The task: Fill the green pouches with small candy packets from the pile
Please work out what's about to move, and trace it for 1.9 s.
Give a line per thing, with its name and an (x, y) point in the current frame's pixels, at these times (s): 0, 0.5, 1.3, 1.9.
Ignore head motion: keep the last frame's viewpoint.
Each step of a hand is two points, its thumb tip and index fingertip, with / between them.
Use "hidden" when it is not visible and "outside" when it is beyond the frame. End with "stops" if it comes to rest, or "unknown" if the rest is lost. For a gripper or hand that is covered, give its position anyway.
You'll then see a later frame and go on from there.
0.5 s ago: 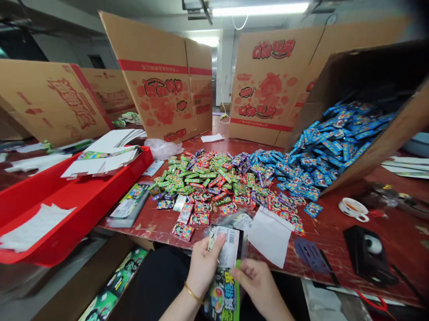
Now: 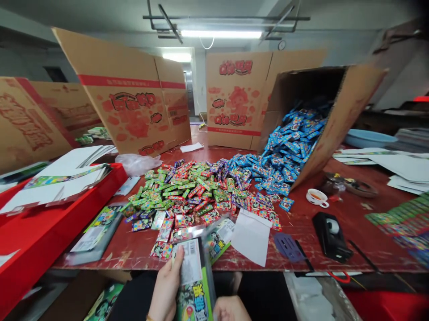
green printed pouch: (194, 284) (196, 267) (173, 280) (185, 307)
left hand: (185, 249)/(190, 254) (190, 264)/(180, 254) (165, 274)/(171, 268) (185, 275)/(194, 276)

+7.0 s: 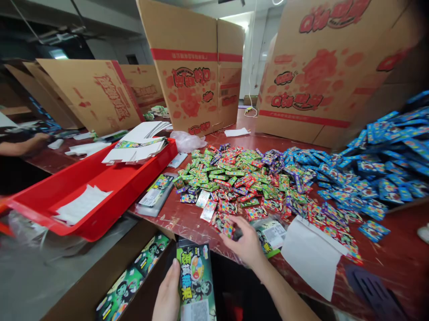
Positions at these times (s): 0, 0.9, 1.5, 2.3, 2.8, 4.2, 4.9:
green printed pouch: (196, 287) (227, 286) (302, 284) (287, 231) (261, 221) (279, 223) (294, 250)
small red candy packet: (225, 226) (277, 270) (314, 233) hidden hidden hidden hidden
left hand: (180, 257)/(189, 255) (226, 251)/(229, 250) (301, 249)/(302, 258) (281, 209)/(277, 217) (254, 203)/(255, 209) (272, 205)/(270, 212) (289, 217)/(291, 224)
right hand: (225, 234)/(227, 219) (285, 269)/(286, 255) (325, 237)/(323, 228) (324, 199)/(317, 198) (306, 180)/(309, 175) (340, 180)/(355, 169) (316, 203)/(316, 197)

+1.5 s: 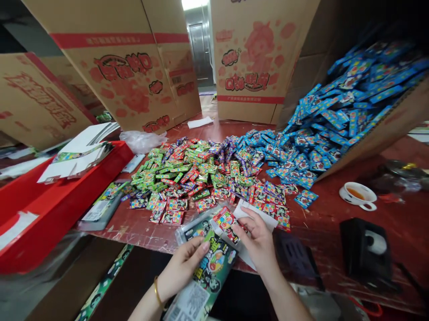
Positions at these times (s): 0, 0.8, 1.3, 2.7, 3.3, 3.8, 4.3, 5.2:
green printed pouch: (203, 280) (208, 227) (191, 220) (210, 218) (212, 244) (206, 255) (201, 259) (206, 245)
small blue candy packet: hidden hidden hidden hidden (232, 200) (220, 211) hidden hidden
left hand: (210, 245)/(216, 252) (200, 208)/(207, 212) (182, 204)/(193, 208) (203, 202)/(208, 207) (211, 212)/(219, 217) (205, 222)/(212, 217) (200, 230)/(204, 219) unknown
right hand: (237, 226)/(240, 217) (246, 187)/(245, 186) (240, 170)/(244, 163) (271, 163)/(283, 151) (234, 194)/(239, 186) (226, 209)/(220, 204) (211, 228)/(207, 222) (210, 228)/(212, 227)

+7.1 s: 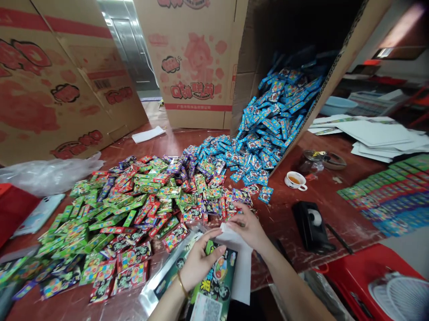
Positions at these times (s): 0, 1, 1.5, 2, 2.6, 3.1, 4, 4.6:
green printed pouch: (214, 287) (217, 291) (216, 290) (211, 311) outside outside outside outside
white sticker sheet: (236, 259) (231, 245) (234, 239) (230, 244) (226, 251) (229, 248) stops
left hand: (225, 248)/(224, 233) (226, 251)/(225, 234) (224, 250)/(223, 233) (209, 242)/(212, 252) (210, 278)/(203, 275) (219, 289)/(204, 276) outside/(187, 269) (180, 312)/(168, 315)
right hand: (229, 222)/(233, 205) (228, 228)/(233, 209) (235, 212)/(242, 197) unknown

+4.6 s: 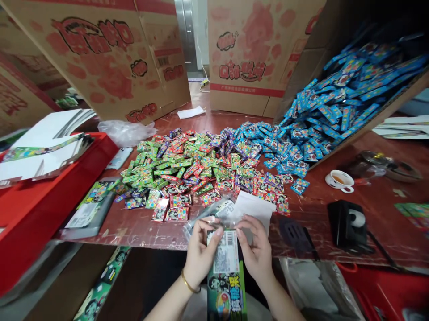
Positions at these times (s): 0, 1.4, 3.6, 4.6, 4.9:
green printed pouch: (226, 276) (231, 275) (159, 307) hidden hidden
left hand: (222, 233)/(212, 233) (236, 236)/(227, 229) (172, 288)/(169, 276) (105, 313)/(97, 309) (129, 279)/(118, 274)
right hand: (241, 232)/(245, 219) (234, 223)/(237, 226) (314, 259)/(316, 263) unknown

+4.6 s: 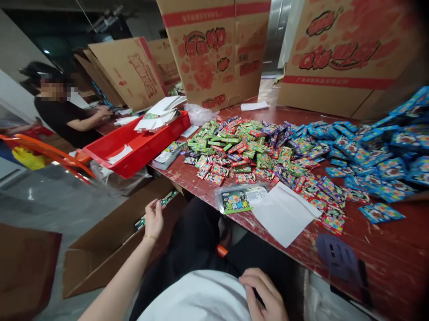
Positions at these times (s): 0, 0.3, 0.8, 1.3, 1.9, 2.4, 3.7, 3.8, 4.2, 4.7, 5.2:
stack of green pouches in clear wrap: (241, 198) (241, 198) (239, 199) (252, 181) stops
white sticker sheet: (285, 213) (285, 213) (285, 213) (280, 210) (280, 229) (283, 204) (248, 200) (248, 198) (247, 194) (248, 192) (250, 192)
left hand: (161, 206)/(158, 204) (175, 199)/(170, 194) (233, 217)/(238, 199) (264, 188)/(292, 214) (275, 187)/(289, 200) (288, 205)/(287, 198) (242, 180)/(243, 178) (242, 178)/(241, 178) (239, 164)/(229, 173) (241, 160)/(242, 166) (237, 158)/(224, 167)

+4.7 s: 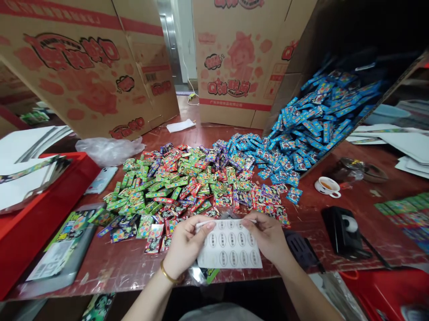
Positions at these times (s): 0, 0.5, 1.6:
white sticker sheet: (229, 244) (229, 242) (261, 250)
left hand: (216, 225)/(216, 228) (207, 221)/(195, 241) (266, 280)/(271, 261)
right hand: (244, 221)/(246, 229) (247, 218)/(260, 234) (294, 246)/(305, 232)

